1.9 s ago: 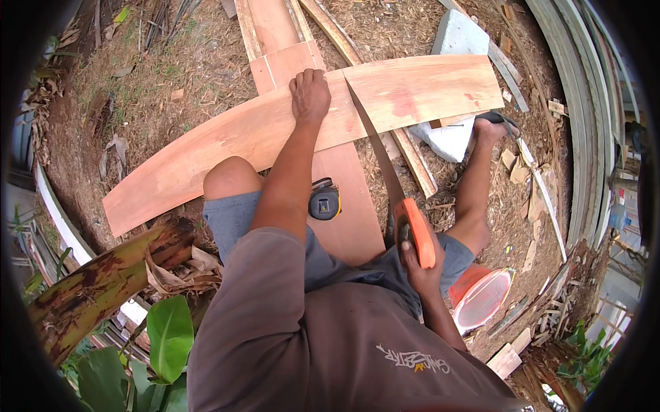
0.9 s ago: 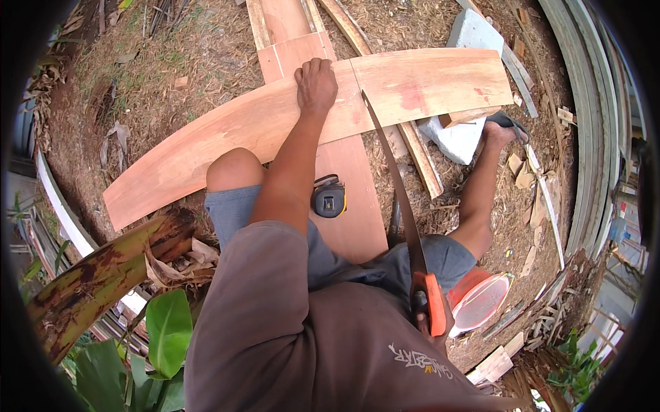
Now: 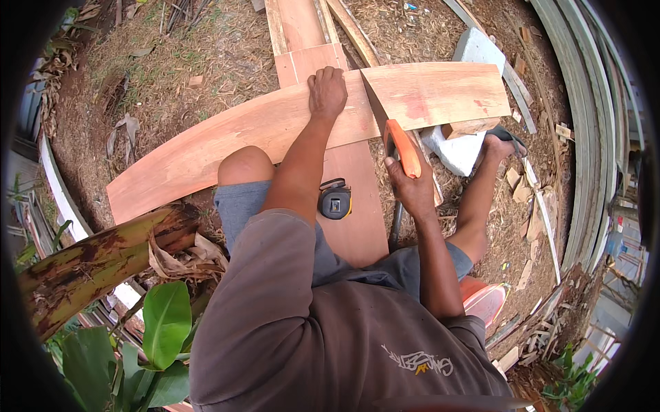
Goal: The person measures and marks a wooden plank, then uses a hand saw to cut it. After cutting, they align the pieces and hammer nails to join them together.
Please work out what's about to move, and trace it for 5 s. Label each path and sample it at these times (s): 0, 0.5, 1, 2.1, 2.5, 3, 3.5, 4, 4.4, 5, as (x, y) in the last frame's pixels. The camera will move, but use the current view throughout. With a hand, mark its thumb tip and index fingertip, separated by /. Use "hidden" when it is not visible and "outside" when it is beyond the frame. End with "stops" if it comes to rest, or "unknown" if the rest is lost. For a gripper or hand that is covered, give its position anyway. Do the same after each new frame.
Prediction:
hand saw with orange handle: (388, 129) (387, 124) (395, 159) (404, 185) (416, 220) (415, 217) (403, 175) (395, 139) (409, 193) (405, 188)
right hand: (394, 180)/(404, 156) (394, 176)/(402, 156) (404, 204)/(412, 183) (413, 237)/(424, 211) (426, 290)/(436, 266) (426, 288)/(440, 262) (408, 230)/(421, 204) (394, 183)/(406, 158) (404, 238)/(419, 209) (398, 233)/(419, 201)

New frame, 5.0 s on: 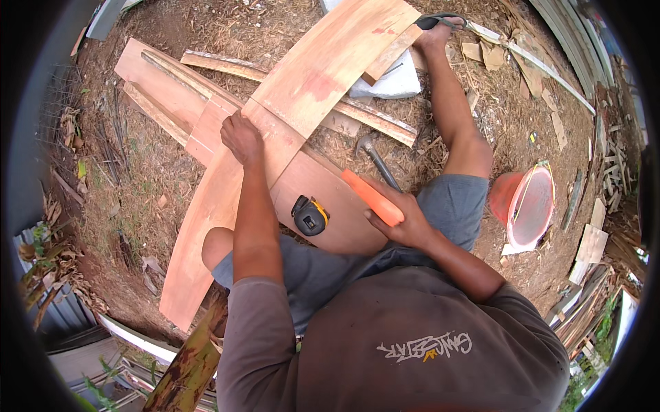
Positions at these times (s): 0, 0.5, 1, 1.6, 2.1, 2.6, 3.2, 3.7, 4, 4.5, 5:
hand saw with orange handle: (340, 173) (375, 208) (390, 224) (384, 223) (382, 217) (338, 170) (355, 189) (316, 149) (380, 214) (384, 222) (366, 198)
right hand: (367, 216)/(364, 173) (405, 261)/(403, 219) (429, 288)/(429, 246) (424, 285)/(426, 241) (415, 276)/(414, 234) (366, 228)/(362, 181) (384, 244)/(382, 199) (339, 196)/(337, 154) (419, 274)/(420, 232) (425, 286)/(425, 243) (397, 257)/(395, 211)

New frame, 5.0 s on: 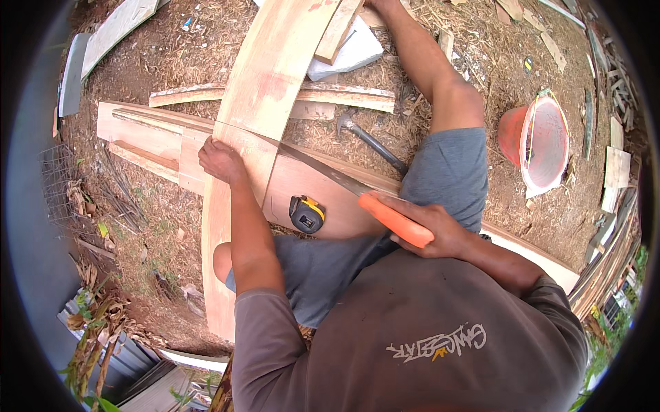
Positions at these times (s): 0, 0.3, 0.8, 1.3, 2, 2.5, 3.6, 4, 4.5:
hand saw with orange handle: (351, 185) (309, 165) (360, 189) (387, 163) (509, 79) (473, 79) (471, 96) stops
long plywood plank: (217, 211) (217, 212) (218, 211) (217, 213) (238, 207) (230, 202) outside (519, 22) (538, 63)
left hand: (216, 140)/(211, 138) (215, 141)/(211, 138) (216, 141)/(210, 138) (215, 140)/(210, 137) (227, 220)/(208, 212) (215, 232)/(209, 229) (563, 131)/(600, 104) (271, 164)/(248, 130) (205, 173)/(191, 142)
right hand: (395, 241)/(378, 195) (341, 202)/(321, 159) (398, 237)/(381, 194) (434, 221)/(431, 179) (517, 131)/(524, 110) (474, 152)/(478, 129) (532, 75)/(512, 54) (548, 77)/(534, 65) (580, 86)/(573, 76)

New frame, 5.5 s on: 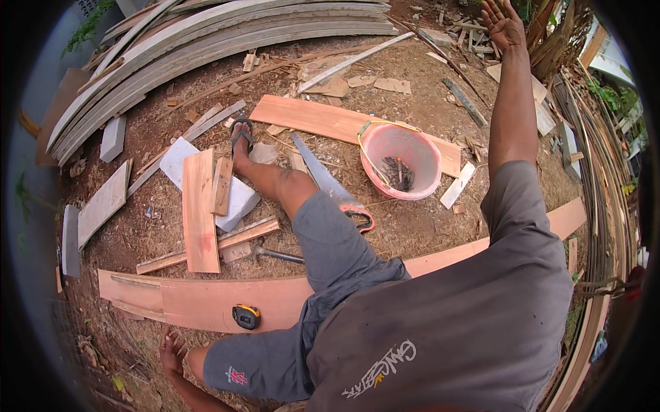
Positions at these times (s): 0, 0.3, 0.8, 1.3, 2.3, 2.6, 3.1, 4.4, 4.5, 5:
short plywood piece with red stain: (200, 211) (200, 211) (200, 211) (200, 211) (200, 211) (200, 211) (200, 211) (142, 299) (143, 298) (126, 347)
pink pencil: hidden hidden hidden hidden (453, 12) (407, 160) hidden hidden hidden hidden
left hand: (167, 335)/(167, 329) (185, 341)/(195, 326) (155, 313)/(147, 305) (209, 289)/(207, 270) (234, 287)/(235, 268) (207, 282)/(203, 265) (146, 318)/(138, 305) (148, 315)/(149, 317) (154, 316)/(154, 320) (144, 345)/(145, 325)
right hand: (509, 4)/(499, 1) outside outside outside (448, 15)/(443, 16) (407, 167)/(407, 163) (249, 194)/(245, 188) (139, 284)/(137, 280) (141, 286)/(138, 281) (148, 356)/(134, 345)

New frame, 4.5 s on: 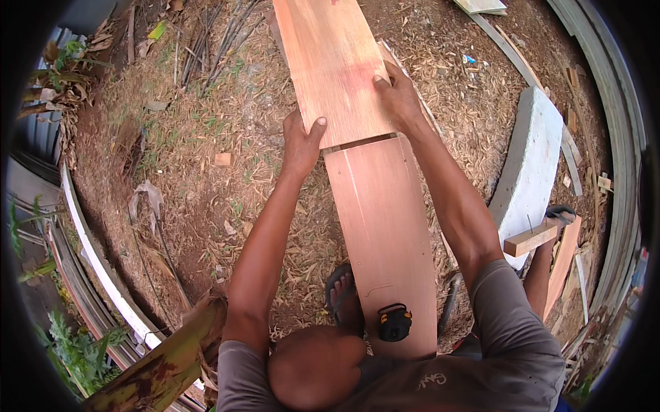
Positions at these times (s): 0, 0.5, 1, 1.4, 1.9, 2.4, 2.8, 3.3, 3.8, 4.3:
short plywood piece with red stain: (334, 64) (217, 84) (275, 93) (325, 55) (344, 76) (344, 86) (351, 100) (354, 108) (352, 90) (343, 66)
left hand: (324, 117)/(309, 106) (257, 135)/(307, 122) (298, 164)/(351, 178) (302, 126)/(297, 109) (326, 139)/(319, 118) (326, 158)/(314, 137) (329, 164)/(314, 142) stops
right hand: (374, 76)/(375, 63) (249, 219)/(252, 149) (332, 161)/(329, 146) (379, 62)/(374, 55) (382, 82)/(387, 70) (391, 97)/(389, 84) (400, 118)/(396, 106) (408, 129)/(401, 120) (408, 132)/(404, 123) (405, 136)/(404, 127)

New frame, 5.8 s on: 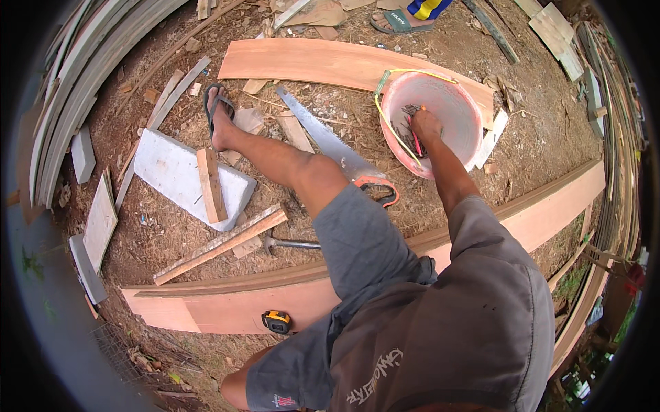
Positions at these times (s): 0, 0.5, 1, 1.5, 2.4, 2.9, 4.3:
right hand: (416, 117)/(419, 119) (418, 116)/(421, 114) (420, 112)/(424, 109) (446, 112)/(444, 114) (420, 108)/(421, 111) (419, 117)/(421, 119) (439, 123)/(440, 121)

